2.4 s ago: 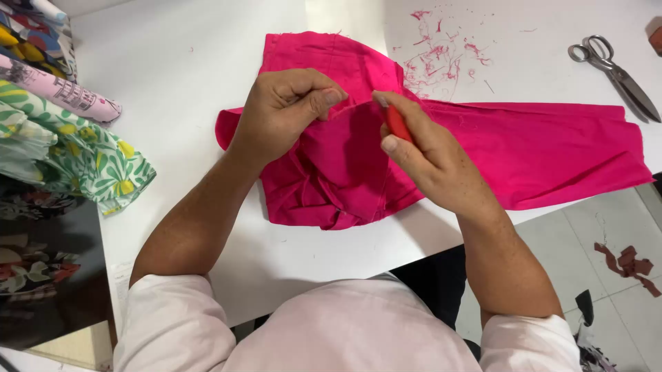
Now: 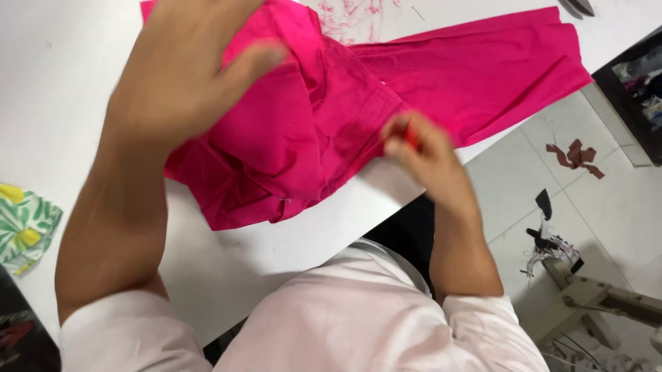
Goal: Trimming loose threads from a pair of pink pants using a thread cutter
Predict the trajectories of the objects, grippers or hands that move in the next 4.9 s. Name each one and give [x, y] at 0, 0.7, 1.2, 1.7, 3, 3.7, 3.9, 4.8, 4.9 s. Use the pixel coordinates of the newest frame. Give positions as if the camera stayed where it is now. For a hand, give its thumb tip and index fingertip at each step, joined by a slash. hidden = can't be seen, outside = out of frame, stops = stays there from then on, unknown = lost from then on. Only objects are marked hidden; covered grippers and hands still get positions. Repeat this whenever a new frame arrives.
pink pants: [336, 119] [334, 120] [336, 111] [338, 103] [338, 105] [344, 125] [334, 136] [307, 147] [306, 143]
red thread cutter: [411, 136] [367, 58] outside outside hidden hidden [377, 49] [322, 93] [322, 88]
pile of pink thread scraps: [350, 17] [350, 17] hidden hidden hidden hidden hidden hidden outside
left hand: [278, 45]/outside [267, 143]/[269, 138] [261, 145]/[271, 137] [261, 140]/[268, 134] [273, 133]/[271, 134] [274, 149]/[271, 146] [267, 157]/[267, 139] [221, 143]/[230, 142] [220, 147]/[228, 142]
right hand: [385, 142]/[383, 139] [330, 41]/[334, 51] outside outside unknown

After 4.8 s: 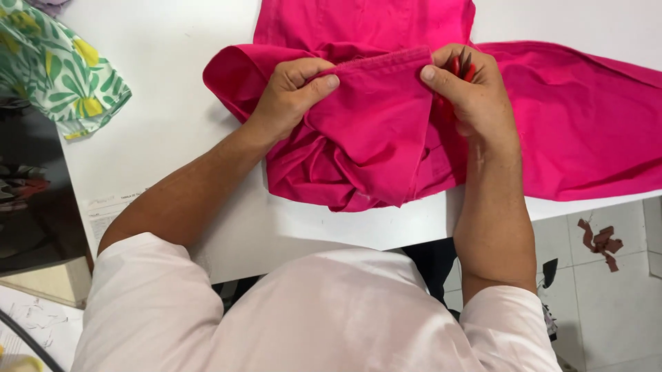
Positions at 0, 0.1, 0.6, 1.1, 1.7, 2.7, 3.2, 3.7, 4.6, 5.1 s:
pink pants: [419, 119] [418, 115] [442, 119] [430, 118] [429, 117] [432, 126] [431, 122] [436, 122] [444, 126] [449, 128]
red thread cutter: [462, 72] [463, 67] [467, 72] [462, 75] [467, 75] [398, 45] [433, 36] [432, 49] hidden hidden
left hand: [337, 80]/[345, 82] [335, 83]/[344, 82] [335, 92]/[340, 85] [333, 92]/[339, 89] [333, 98]/[339, 96] [357, 127]/[360, 124] [356, 134]/[358, 129] [361, 132]/[366, 144] [367, 146]/[372, 149] [373, 143]/[376, 145]
right hand: [421, 73]/[427, 65] [420, 71]/[429, 65] [425, 75]/[433, 63] [423, 73]/[424, 69] [428, 64]/[427, 52] [376, 53]/[389, 47] [404, 49]/[422, 57] [407, 62]/[410, 65] unknown

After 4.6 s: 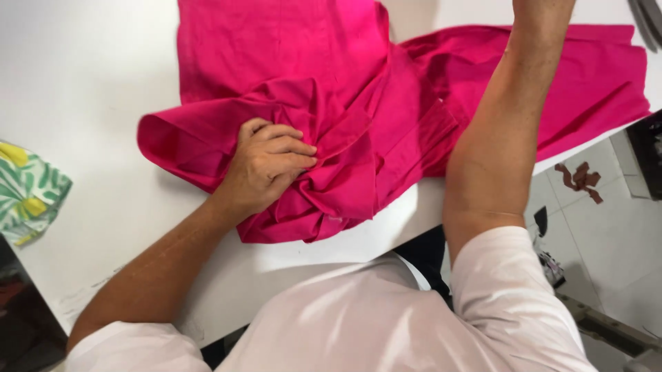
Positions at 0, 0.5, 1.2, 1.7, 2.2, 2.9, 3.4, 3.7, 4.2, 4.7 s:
pink pants: [378, 124] [384, 125] [385, 127] [378, 120] [377, 125] [386, 132] [391, 129] [386, 132] [387, 128] [369, 140]
red thread cutter: hidden hidden hidden [372, 38] [396, 44] [430, 53] [398, 40] [393, 45] [381, 57] [366, 74]
left hand: [310, 165]/[315, 166] [315, 160]/[318, 160] [308, 160]/[315, 161] [309, 164]/[316, 162] [313, 159]/[322, 160] [316, 164]/[323, 162] [320, 164]/[327, 160] [318, 166]/[325, 168] [319, 161]/[326, 162] [270, 116]/[270, 105]

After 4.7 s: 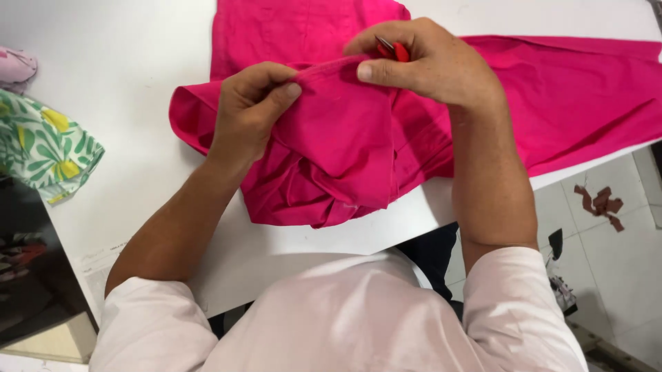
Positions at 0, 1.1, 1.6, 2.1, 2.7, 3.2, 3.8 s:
pink pants: [393, 119] [378, 108] [381, 112] [386, 113] [390, 113] [365, 96] [367, 95]
red thread cutter: [396, 51] [411, 27] [412, 39] [417, 42] [423, 41] [318, 172] [315, 180]
left hand: [298, 88]/[299, 76] [295, 92]/[299, 87] [293, 91]/[295, 84] [291, 93]/[292, 84] [290, 94]/[291, 87] [250, 60]/[248, 54] [254, 60]/[252, 56]
right hand: [358, 72]/[346, 57] [382, 30]/[394, 26] [380, 57]/[371, 43] [384, 66]/[384, 69] [390, 67]/[389, 65] [305, 135]/[315, 154] [294, 145]/[303, 155]

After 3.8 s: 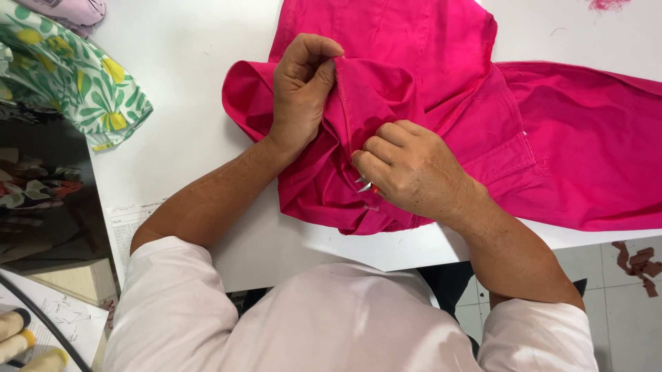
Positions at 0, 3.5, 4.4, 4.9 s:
pink pants: [445, 114] [465, 167] [490, 137] [518, 146]
red thread cutter: [371, 186] [474, 105] [568, 77] [598, 75]
left hand: [338, 57]/[338, 54] outside/[173, 3] [345, 10]/[338, 24] outside/[384, 12]
right hand: [360, 148]/[364, 159] [438, 143]/[392, 133] [509, 95]/[469, 96] [532, 102]/[529, 98]

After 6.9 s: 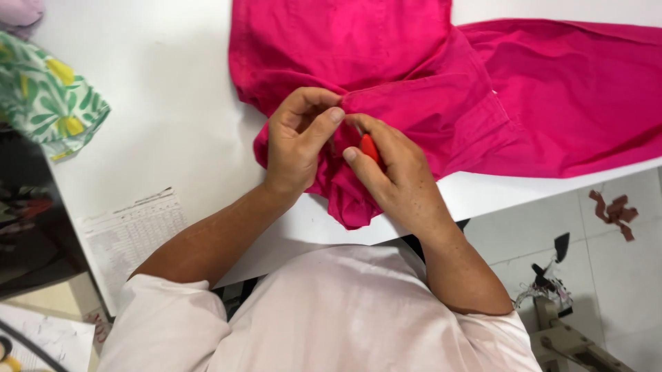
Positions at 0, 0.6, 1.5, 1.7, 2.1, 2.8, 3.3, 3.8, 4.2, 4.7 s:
pink pants: [424, 98] [422, 98] [414, 104] stops
red thread cutter: [367, 146] [367, 141] [350, 129] [348, 129] [346, 132] [346, 132] [345, 132] [346, 132] [349, 132] [360, 147]
left hand: [339, 110]/[337, 104] [327, 104]/[332, 91] [323, 117]/[330, 109] [324, 119]/[329, 109] [321, 115]/[329, 112] [322, 115]/[330, 117] [322, 116]/[327, 116] [323, 116]/[328, 117] [325, 118]/[331, 119] [331, 118]/[335, 123]
right hand: [348, 151]/[346, 121] [355, 150]/[347, 135] [339, 137]/[328, 131] [338, 138]/[327, 132] [336, 139]/[329, 137] [337, 139]/[329, 135] [338, 140]/[329, 133] [338, 139]/[328, 129] [332, 141]/[325, 133] [352, 131]/[335, 133]

